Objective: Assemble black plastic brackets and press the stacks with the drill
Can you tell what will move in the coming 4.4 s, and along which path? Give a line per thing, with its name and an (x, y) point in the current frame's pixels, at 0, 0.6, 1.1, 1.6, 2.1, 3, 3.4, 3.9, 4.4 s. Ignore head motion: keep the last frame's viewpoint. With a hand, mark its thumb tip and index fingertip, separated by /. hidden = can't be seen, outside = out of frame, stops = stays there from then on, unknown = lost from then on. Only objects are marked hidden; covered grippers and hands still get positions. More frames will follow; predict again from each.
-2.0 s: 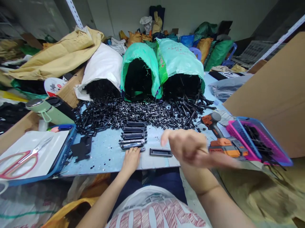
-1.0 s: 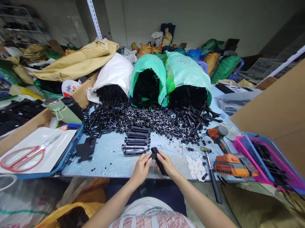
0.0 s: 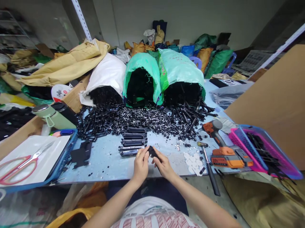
short black plastic link: (148, 153) hidden hidden hidden hidden (151, 170) (151, 169) (151, 169) hidden
black plastic channel piece: (155, 156) (152, 160) (149, 159) (148, 163) (148, 163) (158, 162) stops
long black plastic arm: hidden (199, 117) (171, 162) (166, 165) (167, 164) (178, 167) stops
small metal pin: hidden hidden hidden hidden hidden (185, 144) (171, 157) hidden hidden
left hand: (147, 155)/(150, 147) (149, 161)/(157, 156) (154, 162)/(157, 156) (162, 172)/(159, 158) (164, 171)/(160, 161) (146, 148)/(146, 146) (145, 156)/(145, 154) (148, 161)/(150, 156) (147, 163)/(145, 153)
right hand: (154, 159)/(153, 148) (191, 123)/(201, 113) (173, 163)/(173, 158) (167, 168)/(170, 164) (167, 167)/(170, 163) (185, 145)/(184, 143) (172, 153)/(172, 155) (170, 164)/(165, 161) (152, 168)/(147, 159)

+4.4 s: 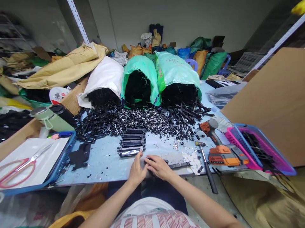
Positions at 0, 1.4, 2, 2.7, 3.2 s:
black plastic channel piece: (156, 161) (157, 162) (158, 163) (151, 182) (136, 160)
long black plastic arm: (177, 165) (177, 165) (173, 169) (156, 182) (136, 164)
left hand: (145, 164)/(143, 154) (149, 169)/(147, 173) (158, 173)/(160, 162) (139, 183)/(153, 173) (136, 166)/(139, 159)
right hand: (150, 169)/(146, 160) (150, 163)/(145, 157) (172, 172)/(176, 165) (155, 168)/(148, 158) (202, 136)/(207, 133)

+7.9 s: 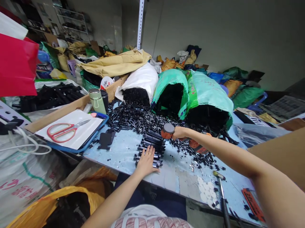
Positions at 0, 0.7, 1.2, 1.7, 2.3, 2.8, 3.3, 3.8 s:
orange and grey cordless drill: (183, 136) (183, 144) (183, 151) (184, 159) (239, 178) (249, 186) (243, 178) (243, 178)
stack of black plastic brackets: (152, 145) (152, 145) (152, 145) (152, 145) (152, 145) (152, 145) (150, 149) (142, 168)

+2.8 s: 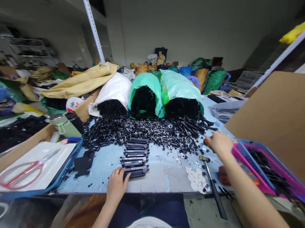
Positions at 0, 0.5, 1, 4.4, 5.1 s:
orange and grey cordless drill: (226, 161) (217, 152) stops
stack of black plastic brackets: (135, 155) (135, 158) (129, 182) hidden hidden
left hand: (129, 174)/(127, 168) (119, 185)/(119, 184) (121, 197)/(123, 193) (130, 175)/(134, 174) unknown
right hand: (199, 137)/(204, 137) (139, 145)/(134, 141) (131, 176)/(130, 167) (149, 121)/(150, 122) (140, 119)/(140, 117)

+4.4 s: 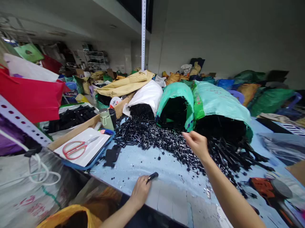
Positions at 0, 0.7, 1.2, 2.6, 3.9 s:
short black plastic link: (151, 177) (152, 179) (153, 181) (163, 175) hidden
black plastic channel piece: hidden hidden (166, 129) (175, 184) (160, 185)
right hand: (182, 135)/(182, 135) (166, 127)/(167, 125) (169, 133)/(168, 129) (170, 182)/(166, 170) (223, 151)/(224, 148)

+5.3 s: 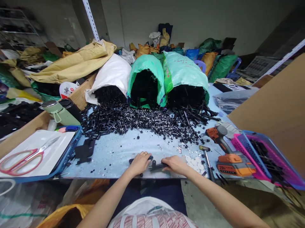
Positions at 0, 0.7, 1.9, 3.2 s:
long black plastic arm: (162, 166) (159, 162) (162, 157) (162, 161)
left hand: (150, 161)/(153, 155) (156, 169)/(152, 159) (133, 160)/(132, 162) (153, 167)/(151, 156)
right hand: (163, 170)/(165, 165) (160, 165)/(162, 160) (157, 154)/(156, 157) (155, 167)/(152, 158)

